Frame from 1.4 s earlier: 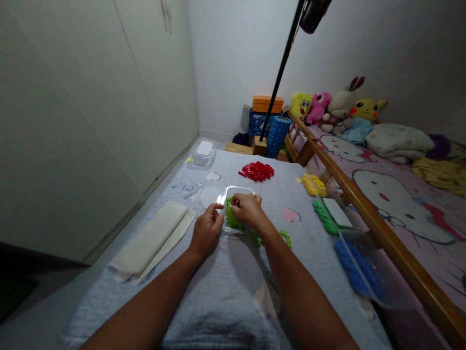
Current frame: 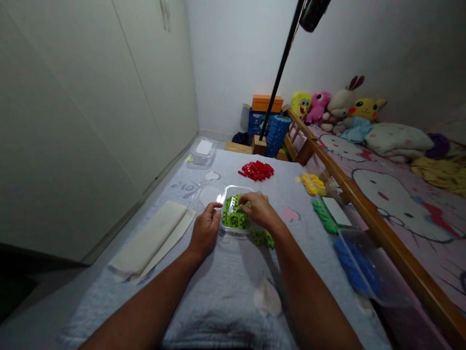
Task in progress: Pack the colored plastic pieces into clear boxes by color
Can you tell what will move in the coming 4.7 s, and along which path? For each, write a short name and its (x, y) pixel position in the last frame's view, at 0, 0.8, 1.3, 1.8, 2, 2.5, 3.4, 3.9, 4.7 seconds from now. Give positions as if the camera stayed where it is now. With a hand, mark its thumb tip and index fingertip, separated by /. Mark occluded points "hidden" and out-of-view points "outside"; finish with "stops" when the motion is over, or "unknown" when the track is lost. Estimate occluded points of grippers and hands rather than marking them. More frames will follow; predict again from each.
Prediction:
lime green plastic piece: (257, 236) (262, 234) (247, 207) (237, 209) (239, 209) hidden hidden hidden hidden
lime green plastic piece: hidden hidden (271, 239) (271, 239) (271, 239) (271, 239) (266, 235) (268, 230) (237, 200)
right hand: (242, 206)/(239, 205) (270, 233)/(265, 229) (250, 209)/(249, 206) (236, 208)/(236, 201) (242, 210)/(240, 206) (279, 220)/(275, 215) (271, 232)/(268, 226) (273, 226)/(275, 227) (256, 197)/(255, 194)

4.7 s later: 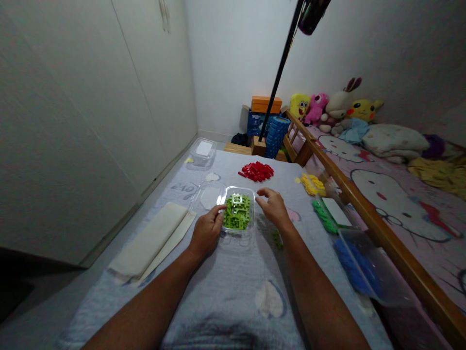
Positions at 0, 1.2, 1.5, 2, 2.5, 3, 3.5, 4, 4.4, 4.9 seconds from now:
clear lid with white label: (208, 198) (208, 198) (208, 198) (208, 198) (206, 199) (206, 194) (216, 176) (234, 192) (240, 201) (239, 207)
lime green plastic piece: (278, 239) (239, 216) hidden hidden hidden hidden hidden hidden hidden hidden
left hand: (222, 214)/(227, 209) (220, 211)/(222, 206) (216, 209)/(217, 202) (212, 211)/(215, 203) (216, 218)/(214, 215) (210, 209)/(213, 211) (202, 200)/(202, 201) (217, 205)/(215, 209) (224, 215)/(220, 223) (224, 219)/(214, 232)
right hand: (257, 198)/(256, 195) (242, 214)/(245, 199) (254, 208)/(253, 202) (242, 216)/(240, 215) (263, 204)/(261, 206) (264, 206)/(261, 207) (265, 206)/(261, 206) (258, 207)/(260, 196) (259, 210)/(257, 202) (257, 213)/(255, 203)

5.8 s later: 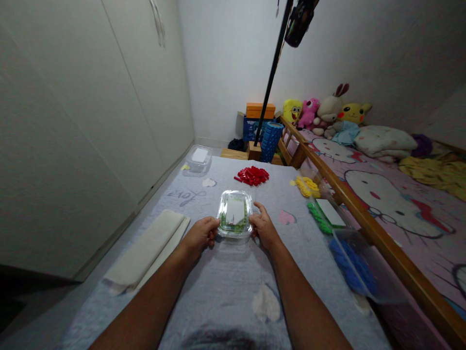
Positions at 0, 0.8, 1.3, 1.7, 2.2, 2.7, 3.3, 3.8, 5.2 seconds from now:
clear plastic box: (234, 216) (235, 216) (239, 215) (238, 216) (237, 215) (237, 215) (252, 207) (263, 204) (265, 204)
clear lid with white label: (235, 211) (235, 211) (239, 209) (238, 211) (238, 211) (237, 209) (253, 202) (264, 199) (266, 198)
left hand: (222, 220)/(215, 229) (225, 221)/(214, 230) (228, 220)/(221, 229) (228, 225)/(222, 223) (229, 222)/(221, 222) (230, 222)/(222, 225) (247, 212)/(239, 215) (259, 206)/(252, 210) (258, 207)/(253, 213)
right hand: (250, 218)/(252, 204) (249, 217)/(250, 204) (253, 212)/(254, 204) (252, 214)/(253, 205) (252, 212)/(253, 205) (252, 228)/(252, 211) (268, 220)/(266, 205) (292, 200)/(295, 198) (309, 192)/(308, 191)

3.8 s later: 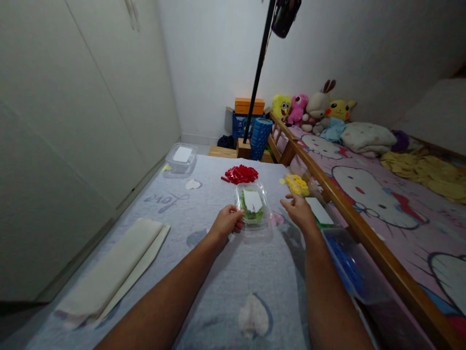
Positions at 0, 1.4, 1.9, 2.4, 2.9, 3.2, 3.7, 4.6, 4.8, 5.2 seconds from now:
clear plastic box: (251, 207) (253, 206) (253, 207) (252, 205) (273, 196) (275, 184) (275, 175) stops
clear lid with white label: (252, 201) (253, 201) (254, 201) (253, 200) (274, 190) (276, 179) (275, 170) stops
left hand: (247, 209)/(240, 213) (246, 210)/(241, 217) (244, 207)/(240, 216) (228, 202)/(227, 204) (231, 205)/(229, 204) (233, 207)/(231, 205) stops
right hand: (282, 200)/(284, 198) (299, 191)/(298, 189) (280, 189)/(282, 185) (243, 221)/(247, 218) (266, 204)/(267, 203) (268, 191)/(267, 189) (269, 178)/(268, 177) stops

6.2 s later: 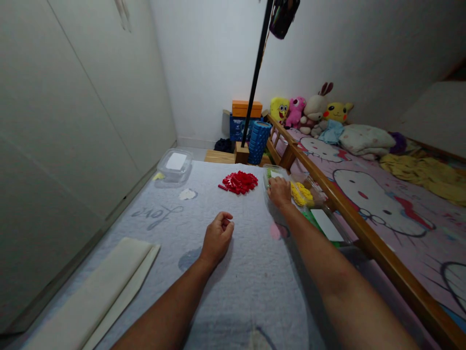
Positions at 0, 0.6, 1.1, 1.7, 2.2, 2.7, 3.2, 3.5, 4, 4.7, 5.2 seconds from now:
clear plastic box: (277, 180) (276, 178) (263, 205) (260, 212) (257, 212) (256, 211) (256, 213) (257, 215) (256, 215) (255, 221) (254, 222)
clear lid with white label: (277, 175) (276, 174) (264, 201) (261, 207) (258, 208) (257, 207) (257, 209) (258, 211) (257, 211) (255, 216) (254, 218)
left hand: (233, 223)/(232, 220) (233, 224)/(233, 221) (242, 224)/(241, 222) (251, 224)/(247, 231) (249, 221)/(246, 230) (249, 218)/(244, 229) (250, 222)/(244, 233) (249, 225)/(244, 236) (249, 225)/(244, 235) (244, 201)/(238, 206) (242, 202)/(236, 205)
right hand: (271, 187)/(270, 184) (272, 186)/(268, 184) (255, 219)/(251, 217) (278, 216)/(278, 219) (273, 218)/(274, 216) (274, 218)/(276, 215) (273, 222)/(275, 217) (275, 213)/(275, 214) (267, 204)/(268, 206) (266, 209)/(267, 209) (262, 200)/(265, 204)

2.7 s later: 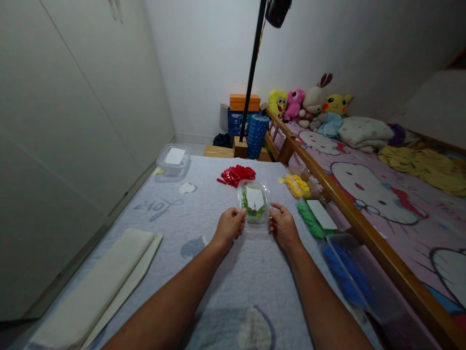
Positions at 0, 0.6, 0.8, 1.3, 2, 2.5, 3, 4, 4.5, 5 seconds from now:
clear plastic box: (253, 202) (253, 204) (254, 206) (254, 206) (252, 212) (251, 213) (251, 213) (251, 214) (251, 212) (269, 194)
clear lid with white label: (254, 198) (254, 201) (255, 202) (254, 202) (252, 207) (251, 209) (252, 208) (252, 210) (251, 207) (269, 190)
left hand: (246, 209)/(242, 219) (247, 212)/(242, 223) (246, 215)/(241, 225) (247, 215)/(242, 225) (242, 193)/(236, 198) (239, 194)/(234, 197) (239, 194)/(234, 197) (241, 191)/(234, 197) (227, 199)/(226, 203) (228, 212)/(226, 210)
right hand: (270, 209)/(273, 206) (269, 212)/(271, 207) (272, 204)/(271, 205) (264, 195)/(265, 197) (263, 200)/(264, 200) (259, 192)/(262, 196) (258, 191)/(260, 195) (262, 196)/(267, 195) (240, 229)/(254, 210) (259, 201)/(269, 194)

